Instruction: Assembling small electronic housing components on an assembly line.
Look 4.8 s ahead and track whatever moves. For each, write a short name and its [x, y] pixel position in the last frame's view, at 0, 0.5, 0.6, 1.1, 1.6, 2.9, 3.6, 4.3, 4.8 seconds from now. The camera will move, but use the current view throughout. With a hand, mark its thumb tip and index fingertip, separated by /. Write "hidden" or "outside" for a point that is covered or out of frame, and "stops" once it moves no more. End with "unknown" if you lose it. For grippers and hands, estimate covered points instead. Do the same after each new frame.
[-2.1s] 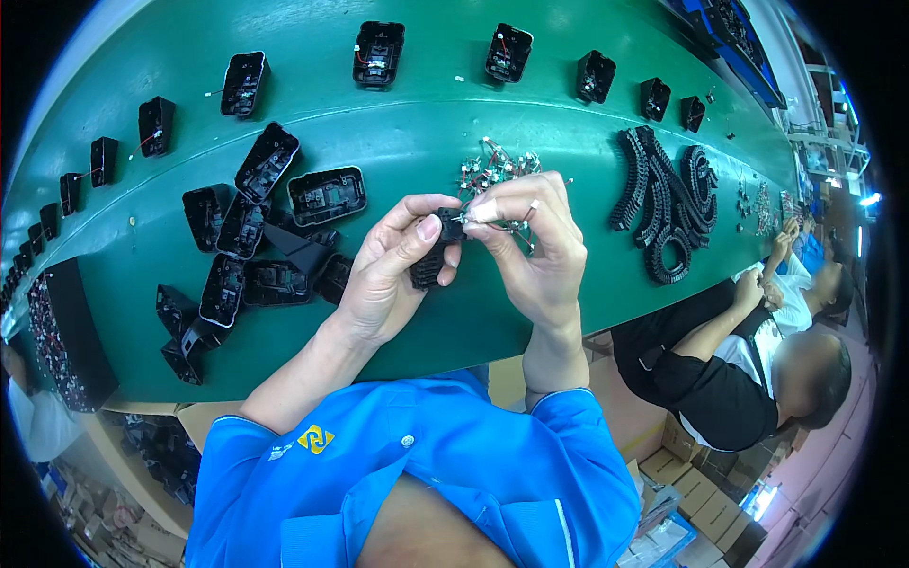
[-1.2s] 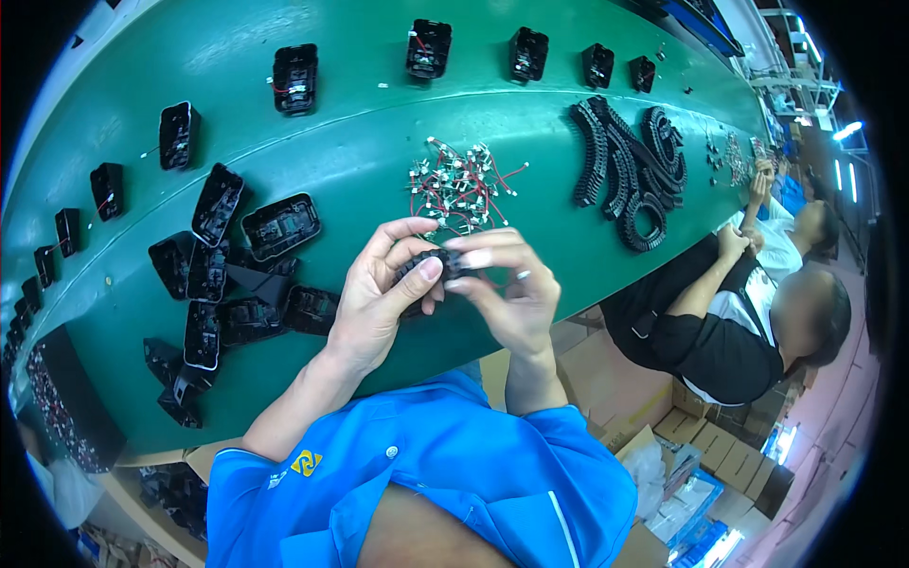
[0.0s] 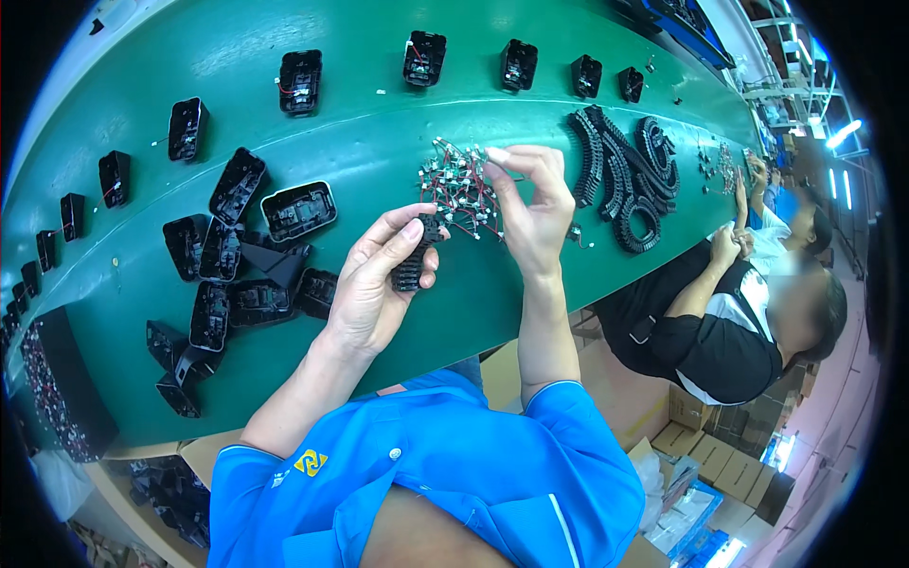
stack of black plastic clips: [413, 253] [409, 251] [406, 251] [400, 255] [400, 256] [406, 261] [389, 249] [412, 256] [417, 259]
small connector board with red wires: [487, 160] [462, 187] [452, 204] [432, 222] [428, 227] [434, 237] [555, 211] stops
small connector board with red wires: hidden hidden hidden hidden hidden hidden hidden [490, 219] [451, 236]
left hand: [413, 225]/[430, 205] [405, 223]/[424, 199] [404, 223]/[424, 199] [406, 225]/[417, 204] [408, 228]/[419, 210] [415, 231]/[424, 217] [382, 214]/[399, 205] [410, 223]/[426, 207] [424, 236]/[436, 212]
right hand: [484, 171]/[489, 157] [456, 203]/[462, 189] [447, 216]/[454, 205] [440, 222]/[443, 216] [439, 228]/[444, 223] [427, 254]/[435, 235] [520, 226]/[529, 214] [483, 230]/[494, 215] [456, 240]/[467, 230]

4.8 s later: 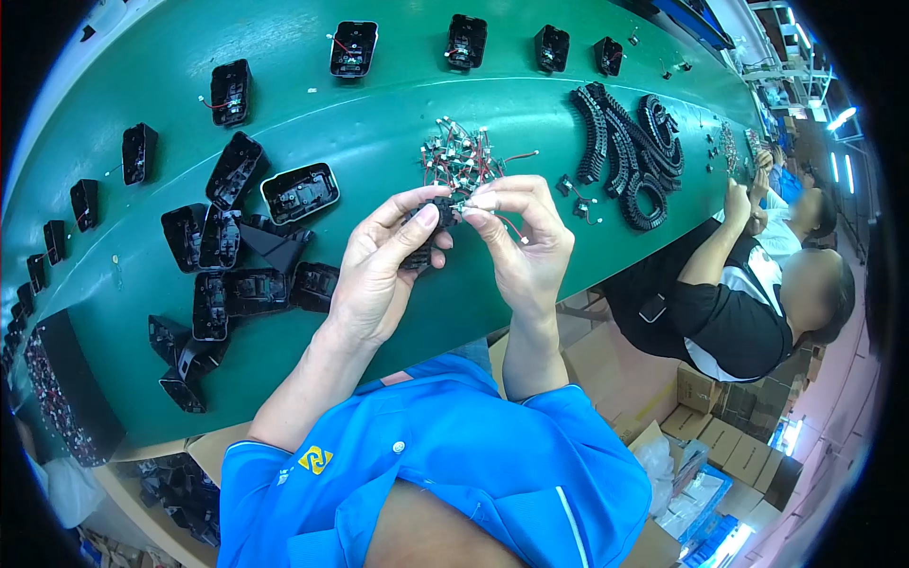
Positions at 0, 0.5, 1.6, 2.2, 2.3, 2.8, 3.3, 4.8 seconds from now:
stack of black plastic clips: [425, 236] [418, 240] [421, 234] [427, 233] [428, 235] [428, 233] [428, 234] [389, 220]
small connector board with red wires: [460, 207] [445, 214] [592, 217] stops
small connector board with red wires: hidden hidden [506, 165] [481, 196] [461, 207] [456, 206] [453, 208] hidden
left hand: [431, 211]/[443, 187] [436, 218]/[446, 199] [426, 210]/[439, 193] [429, 210]/[441, 194] [430, 213]/[443, 196] [430, 210]/[442, 194] [429, 212]/[443, 197] [382, 192]/[392, 177]
right hand: [464, 215]/[476, 204] [448, 226]/[458, 213] [520, 172]/[521, 153] [491, 204]/[494, 182] [473, 222]/[470, 202] [465, 221]/[464, 206] [463, 220]/[460, 205] [553, 216]/[578, 192]

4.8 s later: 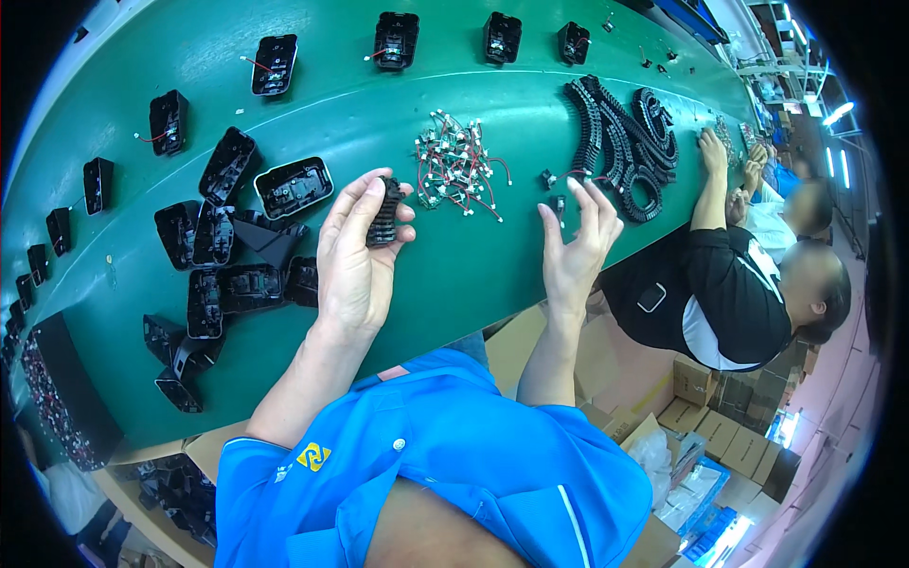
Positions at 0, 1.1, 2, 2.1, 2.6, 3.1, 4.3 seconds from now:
stack of black plastic clips: [384, 212] [409, 214] [419, 221] [417, 222] [415, 223] [414, 218] [382, 208]
small connector board with red wires: hidden [468, 184] [448, 195] [447, 193] [444, 199] [481, 167] hidden
left hand: [376, 183]/[387, 169] [403, 191]/[417, 171] [418, 200]/[433, 190] [414, 199]/[429, 189] [411, 200]/[427, 192] [410, 195]/[431, 185] [368, 187]/[384, 170]
right hand: [548, 208]/[572, 183] [462, 202]/[470, 180] [452, 203]/[454, 194] [454, 199]/[455, 192] [452, 202]/[454, 192] [487, 178]/[489, 169] [432, 196]/[437, 183]

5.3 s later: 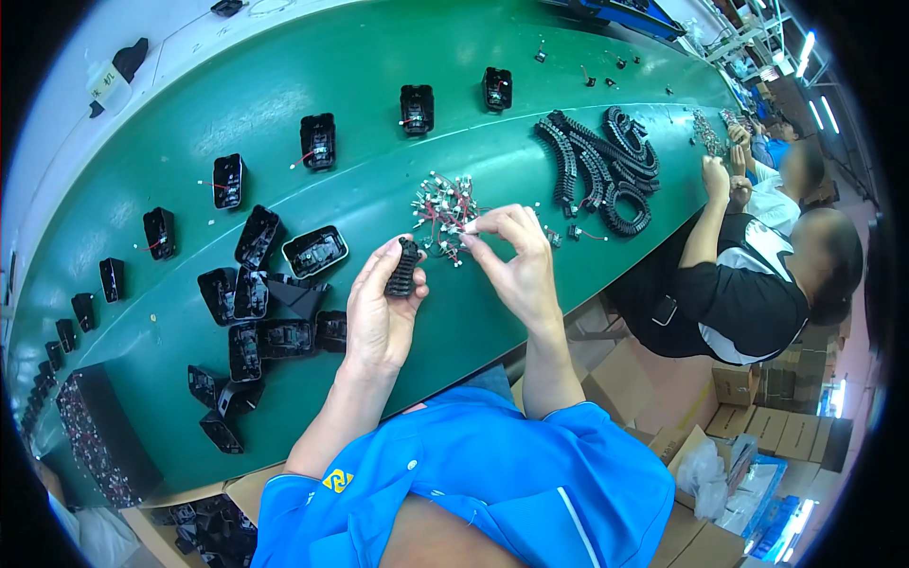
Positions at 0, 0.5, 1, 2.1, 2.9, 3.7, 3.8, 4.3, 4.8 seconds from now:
stack of black plastic clips: [402, 268] [401, 265] [417, 267] [419, 276] [394, 265] [409, 259] [408, 259] [412, 261] [416, 263]
small connector board with red wires: [463, 231] [441, 245] [460, 234] [435, 254] [558, 223] stops
left hand: [391, 248]/[406, 236] [389, 246]/[404, 233] [409, 247]/[423, 233] [422, 258]/[431, 248] [385, 245]/[393, 233] [403, 244]/[409, 222] [400, 245]/[407, 226] [403, 245]/[415, 228] [409, 244]/[422, 229]
right hand: [472, 240]/[473, 224] [459, 247]/[459, 235] [465, 239]/[470, 227] [440, 266]/[446, 254] [470, 252]/[472, 233] [434, 255]/[436, 239] [433, 256]/[433, 241] [438, 254]/[437, 237] [444, 248]/[446, 226]

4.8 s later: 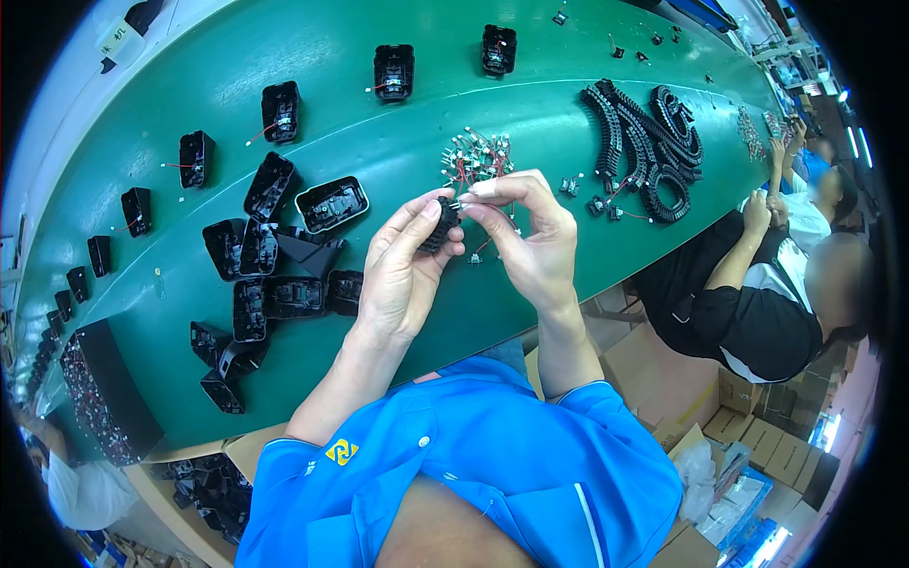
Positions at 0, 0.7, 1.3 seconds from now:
small connector board with red wires: [459, 204] [476, 224] [505, 252]
left hand: [433, 206]/[449, 190] [459, 223]/[459, 196] [420, 201]/[428, 184]
right hand: [471, 214]/[476, 191] [481, 235]/[492, 219] [515, 257]/[517, 243]

